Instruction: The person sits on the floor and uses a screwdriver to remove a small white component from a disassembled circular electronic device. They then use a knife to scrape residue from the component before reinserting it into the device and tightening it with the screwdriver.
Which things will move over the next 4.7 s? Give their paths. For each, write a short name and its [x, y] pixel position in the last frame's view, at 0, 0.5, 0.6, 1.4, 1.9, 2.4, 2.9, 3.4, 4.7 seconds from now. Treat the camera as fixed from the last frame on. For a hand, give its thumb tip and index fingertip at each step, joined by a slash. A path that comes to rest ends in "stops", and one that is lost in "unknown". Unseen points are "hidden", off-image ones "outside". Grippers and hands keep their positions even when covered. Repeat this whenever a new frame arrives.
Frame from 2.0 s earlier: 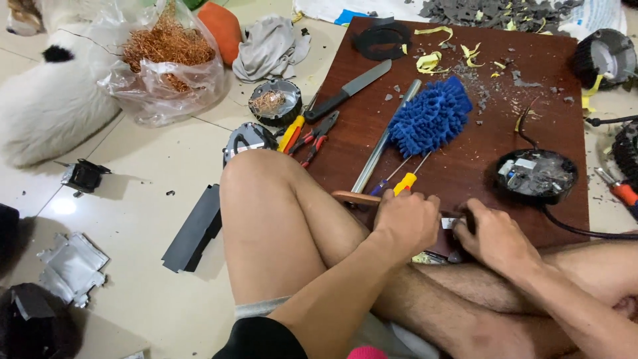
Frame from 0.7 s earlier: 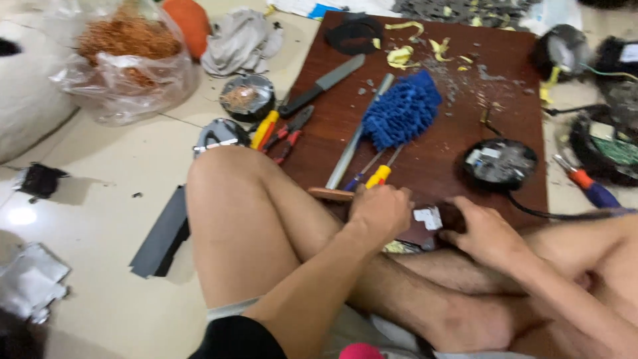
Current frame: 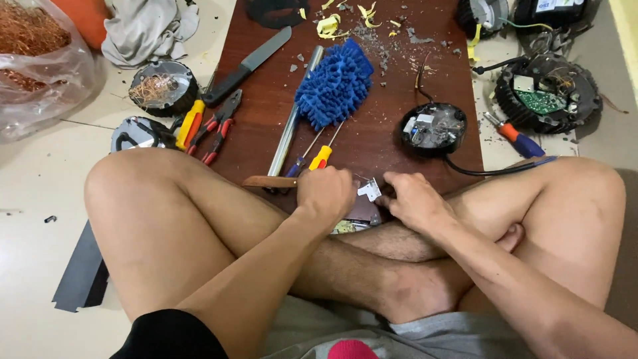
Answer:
wooden-handled knife: [291, 182] [304, 184] [303, 184] [304, 184] [306, 187] [301, 180] [317, 177] [332, 177] [312, 194]
small white metal component: [370, 189] [374, 186] [373, 183] [379, 187] [398, 179] [410, 167] [417, 176] [426, 171] [409, 175]
left hand: [347, 187]/[335, 193] [348, 191]/[349, 195] [345, 191]/[346, 195] [356, 185]/[356, 186] [371, 185]/[359, 187] [370, 171]/[355, 177] [394, 173]/[381, 176] [422, 179]/[408, 183] [386, 180]/[378, 182]
right hand: [381, 201]/[387, 194] [383, 197]/[385, 191] [384, 197]/[385, 191] [394, 195]/[390, 180] [413, 171]/[400, 176] [403, 179]/[410, 161] [401, 196]/[419, 163] [412, 190]/[417, 159] [421, 185]/[409, 184]

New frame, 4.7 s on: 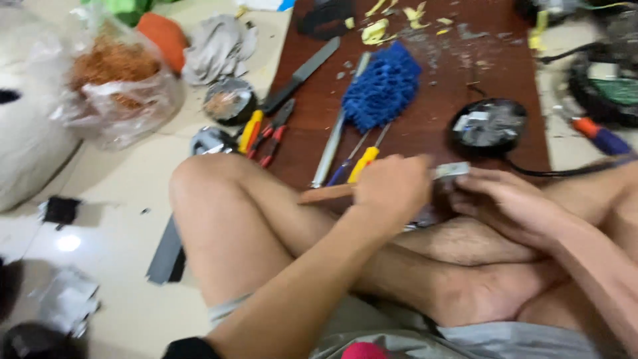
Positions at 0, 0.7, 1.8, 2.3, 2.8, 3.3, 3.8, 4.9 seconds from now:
wooden-handled knife: [348, 190] [363, 208] [361, 211] [360, 214] [359, 215] [361, 222] [357, 225] [360, 228]
small white metal component: [452, 172] [458, 184] [457, 178] [454, 180] [456, 176] [448, 167] [445, 169] [458, 170]
left hand: [423, 176]/[415, 178] [439, 189]/[431, 188] [442, 190]/[442, 185] [435, 186]/[432, 186] [438, 191]/[441, 185] [441, 182]/[437, 183] [431, 184]/[426, 180] [423, 188]/[421, 191]
right hand: [465, 181]/[451, 181] [468, 177]/[446, 187] [471, 180]/[457, 185] [463, 179]/[453, 173] [474, 180]/[455, 181] [455, 182]/[441, 181] [449, 184]/[441, 183] [470, 171]/[462, 181]

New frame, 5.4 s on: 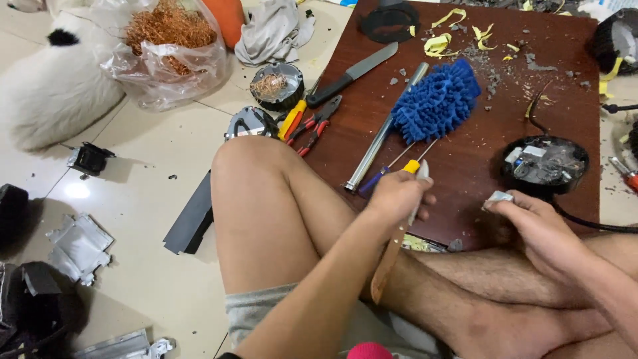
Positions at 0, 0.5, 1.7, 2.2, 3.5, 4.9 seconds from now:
wooden-handled knife: [401, 231] [405, 232] [403, 233] [408, 244] hidden [389, 175]
small white metal component: [499, 198] [488, 201] [470, 206] outside outside outside
yellow and red screwdriver: [413, 166] [413, 166] [413, 166] [413, 166] [414, 163] [491, 181]
round black electronic device with cable: [543, 165] [543, 165] [543, 165] [543, 165] [526, 176] [500, 165]
left hand: [424, 183]/[427, 187] [433, 191]/[429, 195] [433, 194]/[426, 189] [435, 212]/[429, 212] [401, 174]/[399, 151] [490, 190]/[479, 187]
right hand: [494, 205]/[484, 209] [486, 209]/[477, 211] [472, 210]/[467, 205] outside [545, 163]/[556, 164] [521, 148]/[533, 152]

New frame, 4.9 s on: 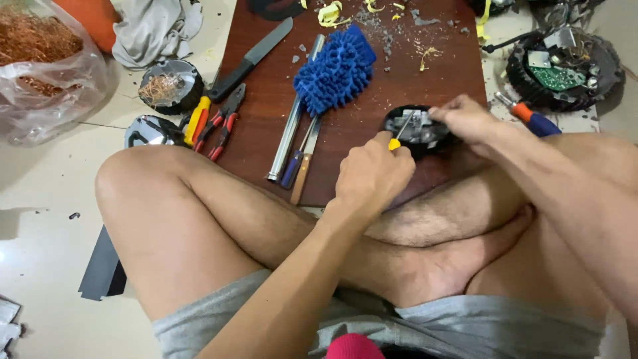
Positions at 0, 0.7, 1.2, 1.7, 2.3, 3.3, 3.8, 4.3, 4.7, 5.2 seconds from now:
yellow and red screwdriver: [394, 145] [396, 170] [395, 174] [402, 177] [401, 180] [398, 179] [403, 178] [396, 174] [388, 177] [396, 183]
round black electronic device with cable: [417, 130] [412, 149] [412, 151] [411, 152] [411, 152] [411, 151] [408, 151] stops
left hand: [397, 154]/[392, 153] [398, 184]/[392, 173] [397, 187]/[390, 169] [402, 190]/[395, 184] [405, 191]/[396, 182] [400, 192]/[392, 179] [411, 183]/[397, 178] [393, 201]/[378, 178] [383, 169]/[391, 181] [392, 186]/[394, 198]
right hand: [429, 111]/[441, 113] [431, 127]/[436, 129] [434, 129]/[433, 133] [434, 129]/[435, 131] [434, 128]/[436, 129] [435, 128]/[437, 130] [427, 132]/[430, 131] [433, 128]/[435, 130] [426, 130]/[429, 132] [429, 134]/[433, 134]

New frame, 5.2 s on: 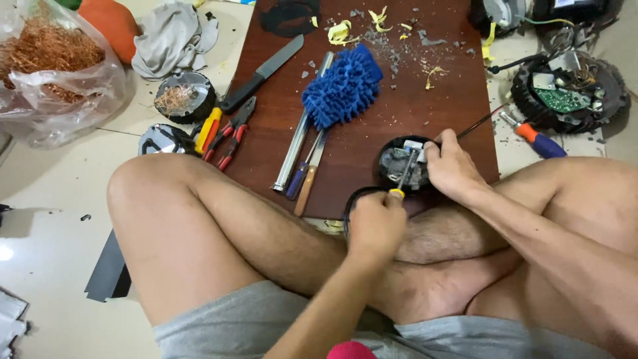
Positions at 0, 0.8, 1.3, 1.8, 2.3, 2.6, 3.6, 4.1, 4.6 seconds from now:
left hand: [393, 195]/[396, 207] [407, 208]/[388, 209] [401, 214]/[377, 202] [402, 198]/[405, 210] [383, 187]/[400, 199] [402, 205]/[378, 199] [403, 204]/[382, 204] [400, 198]/[380, 202] [399, 189]/[386, 191]

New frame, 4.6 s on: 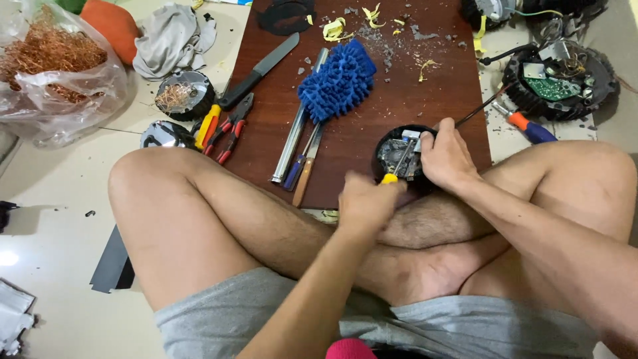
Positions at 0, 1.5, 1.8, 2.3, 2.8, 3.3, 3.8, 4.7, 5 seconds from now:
left hand: [393, 180]/[381, 183] [397, 182]/[388, 191] [384, 179]/[392, 188] [392, 183]/[384, 184] [386, 193]/[368, 188] [396, 197]/[372, 189] [388, 175]/[392, 188] [381, 193]/[373, 196] [386, 184]/[383, 189]

